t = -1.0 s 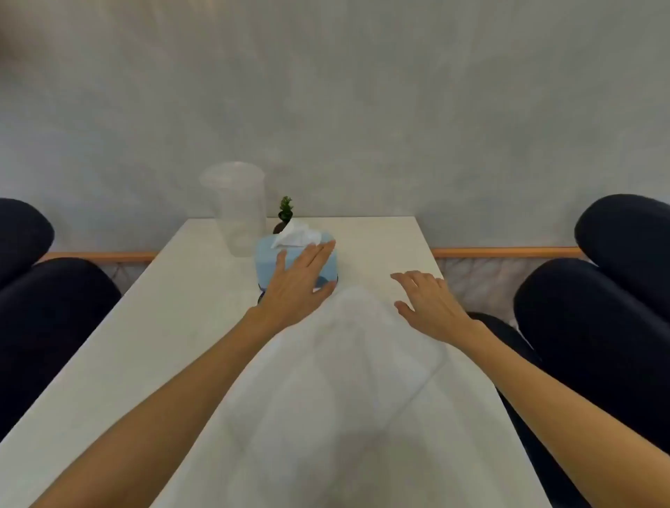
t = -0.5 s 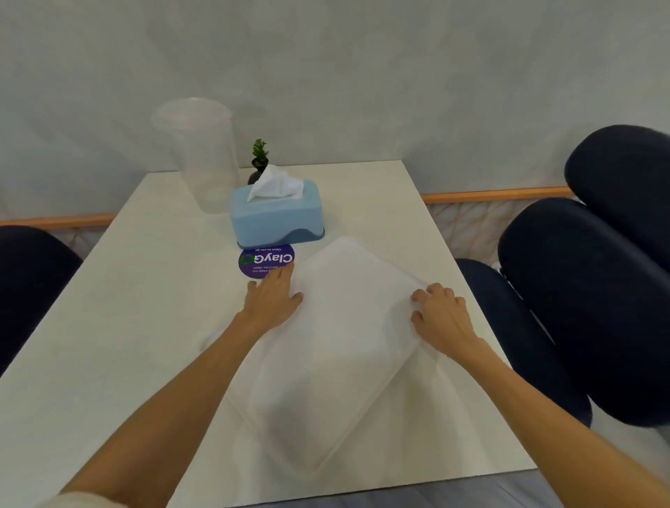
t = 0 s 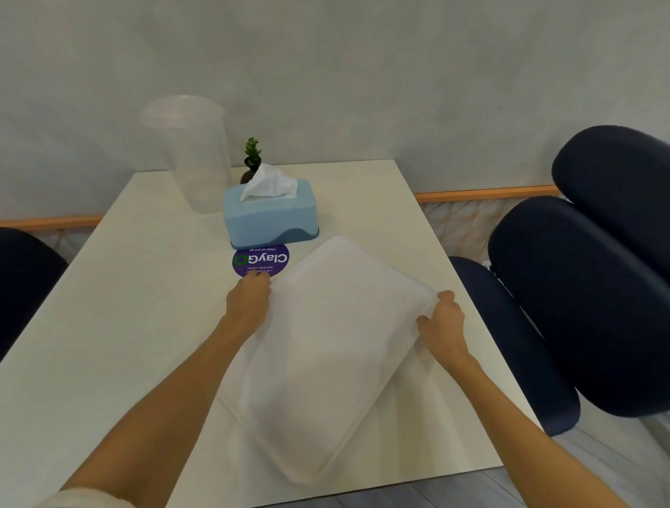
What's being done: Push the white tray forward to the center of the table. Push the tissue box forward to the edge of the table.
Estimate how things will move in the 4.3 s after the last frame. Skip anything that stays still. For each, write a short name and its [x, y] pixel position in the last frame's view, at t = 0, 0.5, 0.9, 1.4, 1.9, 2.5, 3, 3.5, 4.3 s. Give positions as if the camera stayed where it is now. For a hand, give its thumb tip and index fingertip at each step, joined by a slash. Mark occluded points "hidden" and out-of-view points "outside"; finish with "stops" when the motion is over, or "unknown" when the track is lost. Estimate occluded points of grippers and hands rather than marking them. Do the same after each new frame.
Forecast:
white plastic tray: [325, 344] [370, 329] [389, 297] [384, 304] [385, 307] [394, 309] stops
light blue tissue box: [271, 212] [271, 212] [271, 212] [271, 212] [271, 212] [271, 212] [269, 213] [264, 198] [359, 185]
left hand: [266, 288]/[263, 280] [293, 300]/[290, 306] [320, 295]/[316, 296] [326, 300]/[317, 296] [326, 301]/[317, 298] [214, 224]/[206, 236] [214, 199]/[232, 220] [207, 191]/[225, 200] [320, 172]/[325, 186]
right hand: [424, 316]/[437, 297] [453, 295]/[451, 292] [450, 257]/[455, 258] [439, 257]/[439, 255] [445, 255]/[441, 254] [340, 204]/[341, 208] [296, 186]/[303, 207] [296, 174]/[300, 190] [391, 163]/[387, 173]

